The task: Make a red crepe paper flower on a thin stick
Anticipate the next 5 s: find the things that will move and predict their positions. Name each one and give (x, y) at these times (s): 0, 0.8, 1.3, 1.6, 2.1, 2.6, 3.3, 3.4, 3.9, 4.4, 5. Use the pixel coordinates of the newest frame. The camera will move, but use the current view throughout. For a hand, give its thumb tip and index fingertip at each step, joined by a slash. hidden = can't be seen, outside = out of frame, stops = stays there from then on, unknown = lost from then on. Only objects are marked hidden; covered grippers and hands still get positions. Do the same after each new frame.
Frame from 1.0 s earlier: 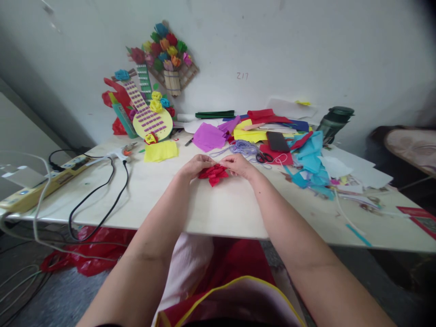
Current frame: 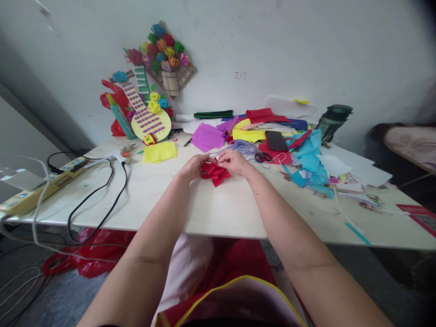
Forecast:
thin wooden stick: (218, 161) (218, 160) (220, 163) (220, 162) (227, 167) (224, 166) (224, 163) (224, 163) (223, 164) (223, 164) (225, 162)
left hand: (212, 154)/(214, 162) (216, 161)/(214, 165) (217, 164)/(212, 168) (217, 165)/(211, 168) (215, 166)/(210, 168) (215, 166)/(210, 167) (215, 166)/(212, 168) (215, 167)/(213, 168) (214, 165)/(213, 169) (215, 169)/(214, 169) (217, 163)/(216, 165)

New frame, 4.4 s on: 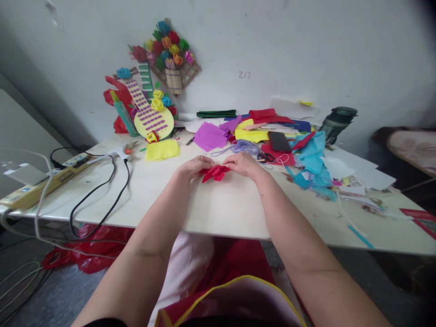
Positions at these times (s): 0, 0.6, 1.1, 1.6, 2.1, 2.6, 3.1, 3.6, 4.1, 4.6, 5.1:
red crepe paper flower: (216, 172) (219, 169) (217, 166) (216, 159) (219, 156) (226, 157) (223, 161) (222, 165) stops
thin wooden stick: (225, 163) (228, 161) (230, 158) (237, 152) (237, 146) (237, 146) (234, 149) (230, 152) stops
left hand: (218, 168)/(216, 168) (219, 162)/(218, 165) (216, 156)/(216, 161) (213, 151)/(213, 155) (216, 154)/(218, 152) (222, 161)/(224, 154) (218, 155)/(215, 154) (218, 159)/(216, 149) (218, 156)/(217, 151) (218, 158)/(217, 152) (216, 161)/(216, 153)
right hand: (226, 165)/(222, 164) (227, 161)/(224, 162) (229, 159)/(227, 158) (235, 156)/(237, 158) (233, 151)/(235, 159) (234, 154)/(235, 157) (232, 156)/(234, 159) (231, 158)/(232, 161) (230, 159)/(231, 162) (228, 159)/(228, 162) (228, 157)/(228, 158)

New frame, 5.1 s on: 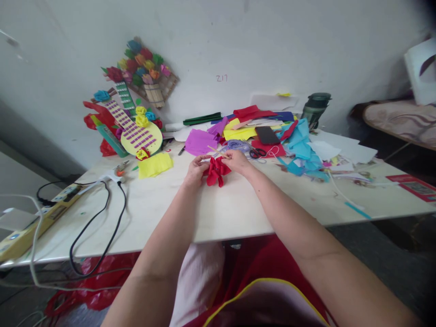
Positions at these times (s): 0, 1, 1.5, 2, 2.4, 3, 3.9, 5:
left hand: (211, 166)/(209, 158) (211, 167)/(210, 163) (215, 172)/(215, 167) (215, 167)/(216, 167) (215, 166)/(217, 166) (215, 169)/(214, 164) stops

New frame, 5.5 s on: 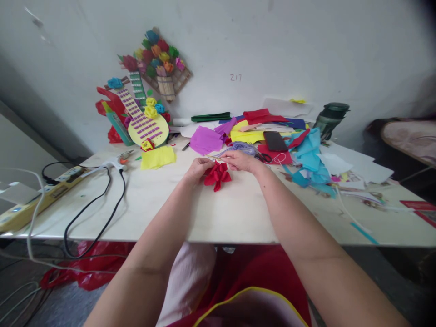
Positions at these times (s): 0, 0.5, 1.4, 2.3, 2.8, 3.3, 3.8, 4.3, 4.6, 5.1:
right hand: (221, 160)/(219, 162) (220, 163)/(214, 162) (222, 162)/(215, 160) (222, 165)/(215, 163) (220, 163)/(212, 160) (220, 163)/(211, 160) (220, 163)/(211, 160) (220, 163)/(211, 160) (219, 160)/(213, 161) (217, 162)/(216, 165)

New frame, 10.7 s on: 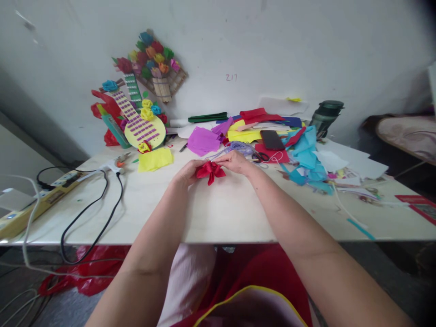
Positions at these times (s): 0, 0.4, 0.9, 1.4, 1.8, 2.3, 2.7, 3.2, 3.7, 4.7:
thin wooden stick: (221, 162) (220, 161) (220, 163) (217, 158) (230, 153) (229, 153) (229, 151) (228, 152) (217, 155) (218, 160)
right hand: (217, 164)/(211, 163) (218, 165)/(212, 164) (219, 165)/(212, 163) (214, 163)/(217, 163) (215, 163)/(218, 167) (217, 161)/(216, 163) (218, 162)/(215, 160) (218, 161)/(217, 162) (219, 154)/(219, 157) (218, 163)/(211, 162)

